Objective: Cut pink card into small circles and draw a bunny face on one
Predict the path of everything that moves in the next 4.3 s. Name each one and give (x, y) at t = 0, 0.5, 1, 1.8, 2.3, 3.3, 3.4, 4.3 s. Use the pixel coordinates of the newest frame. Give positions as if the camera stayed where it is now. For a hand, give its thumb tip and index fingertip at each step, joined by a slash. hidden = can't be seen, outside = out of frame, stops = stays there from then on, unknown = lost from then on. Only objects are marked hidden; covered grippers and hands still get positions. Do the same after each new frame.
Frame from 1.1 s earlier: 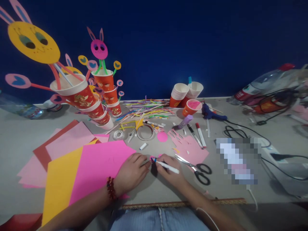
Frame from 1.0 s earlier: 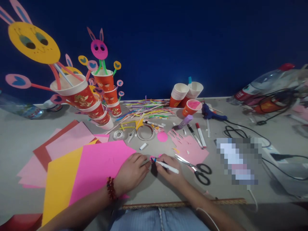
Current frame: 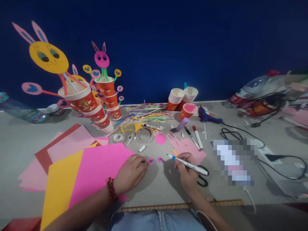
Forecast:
white marker with blue tip: (189, 165) (182, 165) (178, 164) (174, 169) (160, 130) (158, 124) stops
white marker cap: (142, 149) (143, 149) (148, 159) (155, 170) hidden hidden hidden hidden
small pink circle with blue heart: (160, 159) (160, 159) (160, 159) (160, 159) (160, 159) (160, 159) (160, 160) (167, 152)
left hand: (146, 169)/(150, 166) (143, 151)/(142, 149) (152, 161)/(152, 160) (157, 172)/(158, 175) (149, 133)/(150, 132) (152, 166)/(152, 161) (152, 164)/(152, 162) (163, 147)/(164, 142)
right hand: (177, 159)/(178, 160) (174, 158)/(173, 161) (170, 159)/(170, 163) (168, 163)/(170, 170) (177, 155)/(167, 153) (168, 167)/(166, 169) (167, 165)/(165, 165) (172, 154)/(170, 153)

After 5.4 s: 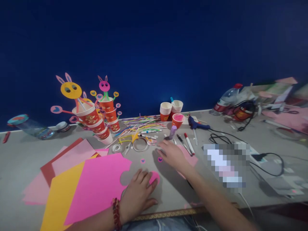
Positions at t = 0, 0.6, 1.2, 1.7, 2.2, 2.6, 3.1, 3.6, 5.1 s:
white marker with blue tip: (150, 131) (150, 131) (150, 131) (151, 130) (157, 135) (167, 163) (194, 175) (169, 187) (164, 172)
white marker cap: hidden hidden hidden hidden hidden (154, 165) (138, 184) hidden hidden
white marker with black band: (147, 137) (149, 137) (155, 143) (150, 135) stops
left hand: (158, 205)/(160, 181) (161, 210)/(162, 184) (144, 146)/(145, 143) (148, 133)/(147, 130) (147, 140)/(148, 139) (155, 168)/(156, 163) (139, 179)/(141, 186) (143, 185)/(152, 181) (143, 189)/(153, 182)
right hand: (160, 149)/(157, 148) (154, 136)/(154, 134) (158, 144)/(157, 142) (160, 148)/(157, 142) (159, 147)/(157, 148) (156, 162)/(161, 166) (183, 170)/(183, 171) (163, 181)/(156, 179) (158, 173)/(160, 177)

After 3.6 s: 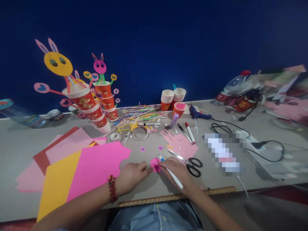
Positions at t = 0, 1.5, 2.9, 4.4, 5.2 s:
white marker with blue tip: (171, 173) (167, 159) stops
right hand: (165, 168)/(158, 165) (160, 160)/(161, 164) stops

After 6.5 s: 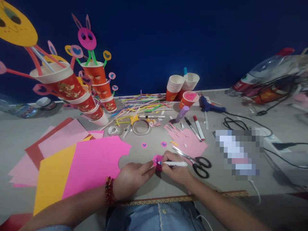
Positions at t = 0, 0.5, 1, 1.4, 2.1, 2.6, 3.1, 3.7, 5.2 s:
white marker with blue tip: (173, 164) (174, 163) (183, 160) (179, 162) stops
right hand: (165, 163)/(166, 166) (165, 162)/(166, 166) (170, 158)/(174, 163) (169, 159)/(171, 165) (169, 159)/(170, 164) (169, 160)/(169, 165) (168, 161)/(169, 166) (169, 162)/(170, 167) (169, 159)/(170, 164)

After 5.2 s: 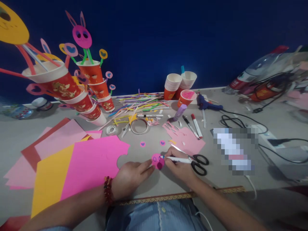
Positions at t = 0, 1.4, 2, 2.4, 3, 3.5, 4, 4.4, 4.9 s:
right hand: (167, 157)/(169, 162) (167, 159)/(169, 165) (168, 157)/(171, 163) (167, 156)/(169, 160) (163, 159)/(164, 163) (161, 160)/(162, 164) (161, 161)/(162, 165) (162, 162)/(163, 165) (163, 160)/(165, 164)

